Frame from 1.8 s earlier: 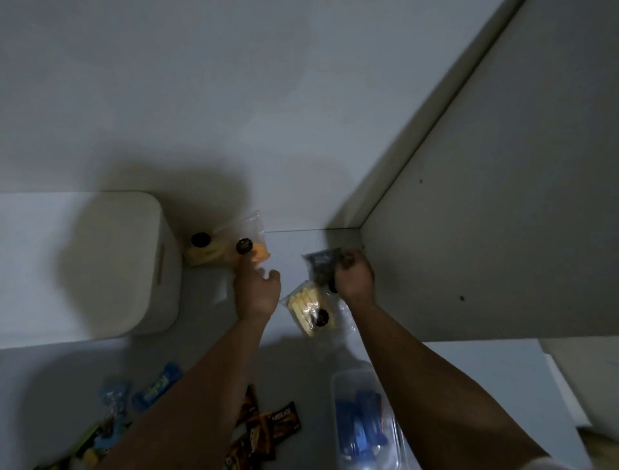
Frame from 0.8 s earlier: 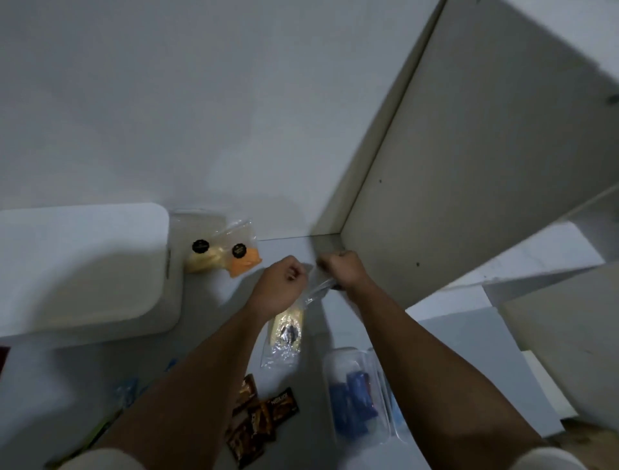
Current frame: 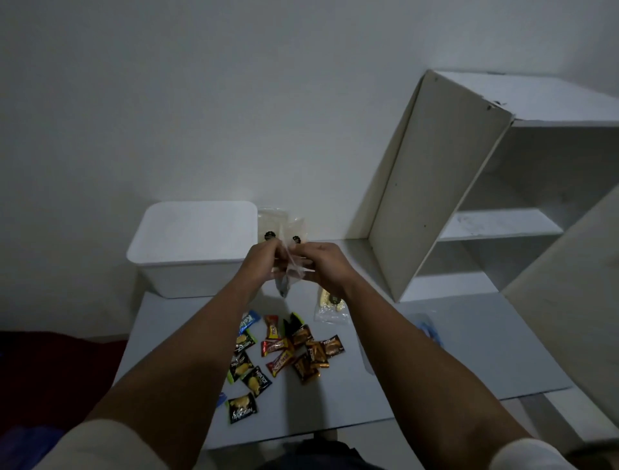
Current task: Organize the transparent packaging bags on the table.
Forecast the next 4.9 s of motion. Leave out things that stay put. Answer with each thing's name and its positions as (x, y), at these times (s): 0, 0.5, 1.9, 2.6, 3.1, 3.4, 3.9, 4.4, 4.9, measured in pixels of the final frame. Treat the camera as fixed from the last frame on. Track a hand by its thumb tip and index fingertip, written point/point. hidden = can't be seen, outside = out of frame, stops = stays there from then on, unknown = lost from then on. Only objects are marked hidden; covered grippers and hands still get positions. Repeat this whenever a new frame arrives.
clear bag of dark snacks: (286, 274) (273, 290) (279, 285) (282, 280) (289, 281) (282, 281) (283, 280) (292, 280) (293, 274)
left hand: (280, 249)/(289, 257) (268, 268)/(253, 281) (266, 239)/(271, 247) (273, 240)/(275, 248) (268, 238)/(278, 248) (272, 242)/(276, 247) (276, 243)/(280, 247) (272, 236)/(283, 248) (271, 229)/(281, 242)
right hand: (291, 251)/(287, 256) (292, 258)/(290, 267) (298, 245)/(299, 249) (306, 241)/(305, 245) (301, 239)/(299, 241) (294, 241)/(292, 244) (289, 243)/(289, 247) (293, 243)/(294, 244) (309, 235)/(306, 237)

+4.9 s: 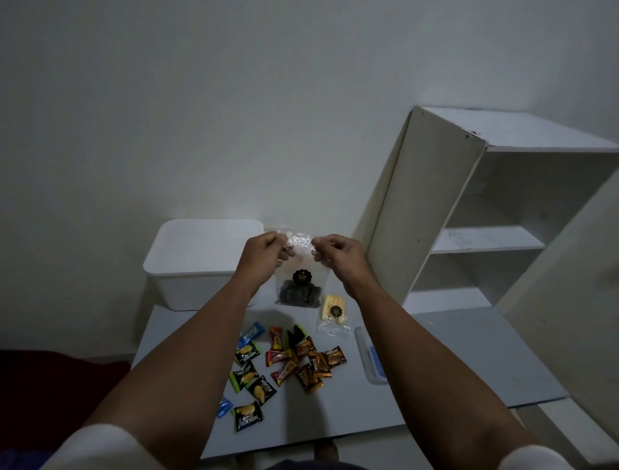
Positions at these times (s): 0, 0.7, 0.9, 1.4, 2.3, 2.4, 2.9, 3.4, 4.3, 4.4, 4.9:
clear bag of dark snacks: (301, 277) (290, 279) (280, 283) (290, 284) (331, 272) (337, 263) (329, 253) (321, 250) stops
clear bag of yellow sticks: (335, 313) (335, 313) (335, 313) (335, 313) (335, 313) (335, 313) (335, 313) (335, 313) (328, 294) (326, 290) (321, 278)
left hand: (281, 237)/(290, 249) (282, 234)/(285, 252) (281, 244)/(284, 252) (294, 251)/(297, 266) (329, 258)/(330, 260) (329, 255)/(329, 258) (318, 252)/(315, 256) (311, 254)/(308, 255) (327, 300)/(316, 293) (323, 294)/(308, 281) (320, 278)/(307, 274)
right hand: (315, 242)/(312, 244) (293, 243)/(287, 249) (291, 244)/(289, 249) (306, 256)/(307, 262) (343, 242)/(342, 249) (347, 235)/(343, 248) (335, 260)/(330, 259) (328, 252)/(327, 248) (341, 297)/(337, 293) (342, 291)/(336, 286) (340, 263)/(344, 257)

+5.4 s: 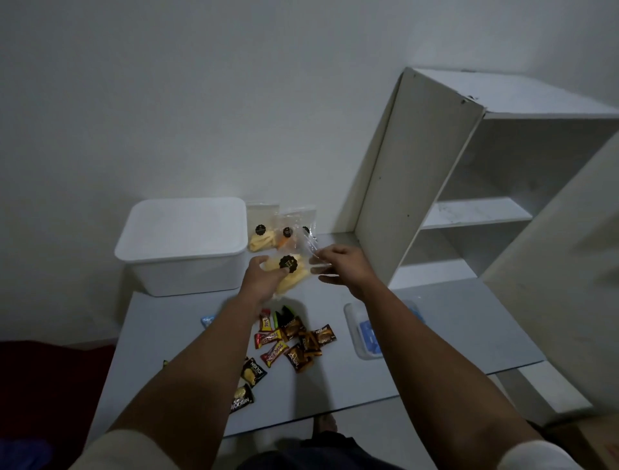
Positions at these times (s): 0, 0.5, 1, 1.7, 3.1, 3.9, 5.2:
clear bag of yellow sticks: (290, 266) (285, 286) (281, 287) (290, 287) (296, 278) (290, 282) (283, 279)
left hand: (288, 268)/(271, 259) (287, 263)/(284, 273) (282, 257)/(284, 249) (291, 243)/(293, 252) (281, 235)/(291, 252) (276, 240)/(287, 249) (282, 250)/(281, 263)
right hand: (319, 254)/(315, 258) (300, 262)/(302, 270) (302, 264)/(302, 270) (309, 256)/(315, 259) (312, 243)/(314, 249) (299, 249)/(300, 256) (292, 253)/(291, 260)

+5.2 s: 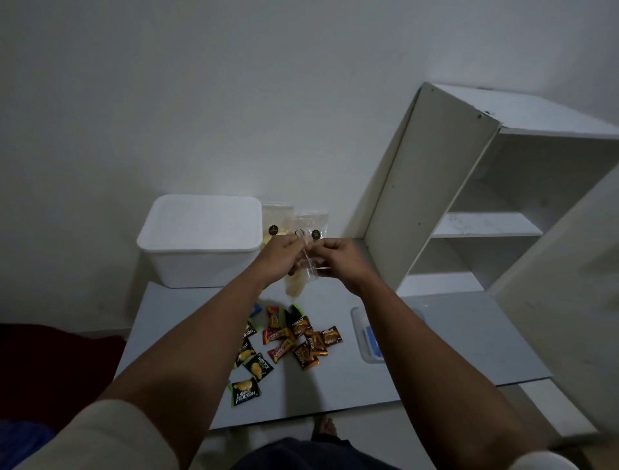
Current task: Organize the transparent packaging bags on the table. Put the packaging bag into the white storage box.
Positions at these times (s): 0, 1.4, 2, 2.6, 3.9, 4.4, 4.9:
clear bag of yellow sticks: (299, 272) (343, 249) (346, 240) (341, 232) stops
white storage box lid: (201, 222) (201, 222) (201, 222) (201, 222) (206, 223) (202, 213) (255, 203)
left hand: (299, 246)/(298, 257) (339, 243)/(342, 242) (341, 240)/(344, 239) (342, 230)/(327, 225) (173, 225)/(153, 215) (142, 210)/(134, 208) (197, 204)/(201, 200)
right hand: (308, 249)/(307, 256) (358, 233)/(354, 233) (347, 242)/(348, 240) (342, 233)/(350, 230) (253, 231)/(266, 234) (252, 212)/(251, 220) (312, 216)/(307, 218)

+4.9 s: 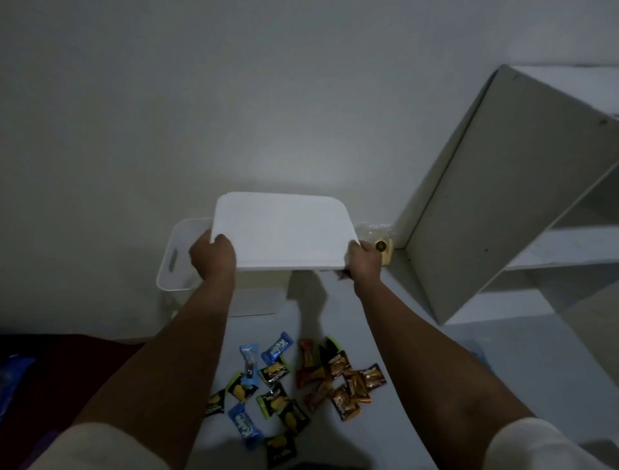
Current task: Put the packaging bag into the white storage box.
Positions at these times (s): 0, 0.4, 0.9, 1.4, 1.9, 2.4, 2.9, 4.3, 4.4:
white storage box lid: (284, 232) (367, 297) (362, 300) stops
left hand: (218, 243)/(222, 235) (323, 307)/(318, 296) (323, 315)/(314, 302) (329, 311)/(319, 296) (332, 324)/(322, 311) (323, 322)/(314, 308) (325, 311)/(315, 296) (296, 248)/(295, 251) (296, 245)/(296, 249)
right hand: (353, 246)/(346, 246) (432, 316)/(428, 313) (420, 306)/(420, 312) (409, 312)/(417, 307) (405, 313)/(409, 302) (397, 313)/(400, 301) (387, 297)/(389, 286) (336, 243)/(336, 247) (339, 242)/(335, 246)

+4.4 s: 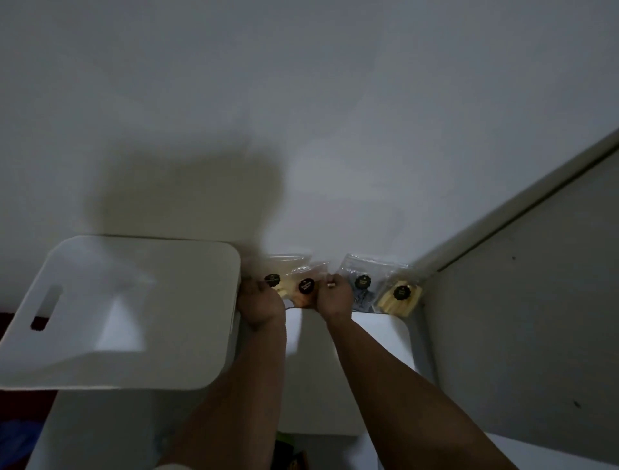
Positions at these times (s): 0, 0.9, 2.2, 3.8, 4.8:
clear bag of dark snacks: (362, 285) (362, 285) (362, 285) (365, 283) (125, 303)
clear bag of yellow sticks: (400, 294) (400, 294) (400, 294) (411, 287) (166, 279)
clear bag of orange snacks: (307, 287) (202, 258) (168, 300) stops
clear bag of pale yellow snacks: (275, 280) (112, 288) (94, 286) (149, 290) hidden
left hand: (256, 285)/(259, 284) (65, 295)/(91, 291) (97, 296)/(99, 290) (349, 280)/(350, 284) (78, 297)/(93, 298)
right hand: (323, 281)/(317, 286) (225, 266)/(226, 279) (164, 292)/(151, 303) (410, 288)/(414, 290) (189, 275)/(189, 278)

